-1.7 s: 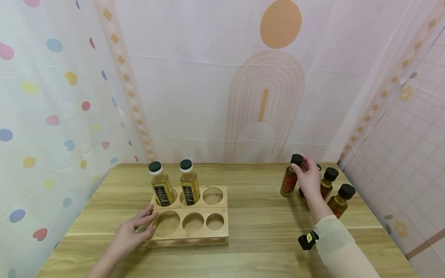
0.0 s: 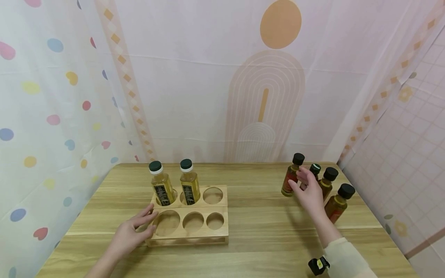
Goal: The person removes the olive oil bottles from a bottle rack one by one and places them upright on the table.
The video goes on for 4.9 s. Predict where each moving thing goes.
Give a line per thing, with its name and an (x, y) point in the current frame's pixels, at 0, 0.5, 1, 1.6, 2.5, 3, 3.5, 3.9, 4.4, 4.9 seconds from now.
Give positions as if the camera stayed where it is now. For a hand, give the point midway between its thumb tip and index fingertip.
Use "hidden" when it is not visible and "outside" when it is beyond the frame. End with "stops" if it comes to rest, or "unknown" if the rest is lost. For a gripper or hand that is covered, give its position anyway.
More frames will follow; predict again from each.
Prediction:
square olive oil bottle with green and white cap: (190, 184) (190, 184) (190, 184) (190, 184) (190, 184) (190, 184) (190, 184) (190, 184) (190, 184) (197, 176)
right hand: (284, 173) (265, 179) (239, 183) (212, 182) (189, 176) (180, 170) (177, 168) (176, 168) (177, 168) (187, 158)

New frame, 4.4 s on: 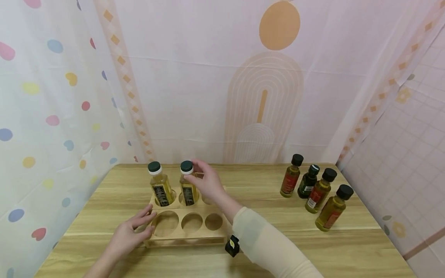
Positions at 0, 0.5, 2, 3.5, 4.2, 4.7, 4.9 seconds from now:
square olive oil bottle with green and white cap: (189, 185) (196, 176) (284, 191) (299, 190) stops
right hand: (176, 168) (186, 159) (278, 173) (294, 171) (298, 175) (299, 180) (298, 182)

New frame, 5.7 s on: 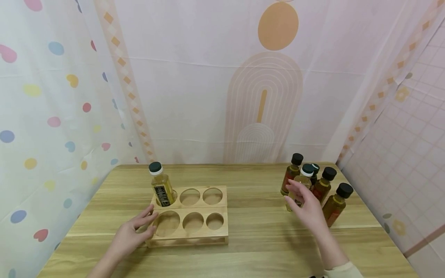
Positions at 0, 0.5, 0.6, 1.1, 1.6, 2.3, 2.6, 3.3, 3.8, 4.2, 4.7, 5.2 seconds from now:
square olive oil bottle with green and white cap: (162, 186) (162, 186) (162, 186) (162, 186) (162, 186) (162, 186) (162, 186) (162, 186) (161, 188) (159, 185) (165, 181) (178, 179)
right hand: (275, 189) (245, 191) (238, 192) (205, 198) (179, 192) (157, 179) (148, 174) (145, 168) (144, 171) (143, 167) (148, 161) (163, 159)

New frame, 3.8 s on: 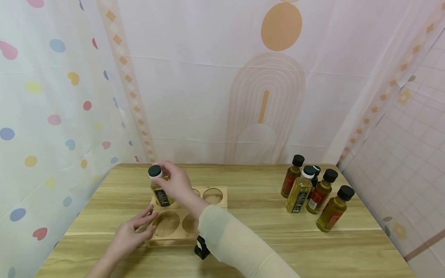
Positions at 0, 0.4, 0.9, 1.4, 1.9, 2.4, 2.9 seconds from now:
square olive oil bottle with green and white cap: (161, 188) (159, 185) (165, 181) (178, 179) (202, 178) (227, 179) (250, 188)
right hand: (144, 171) (143, 167) (149, 161) (164, 159) (191, 157) (216, 158) (241, 167)

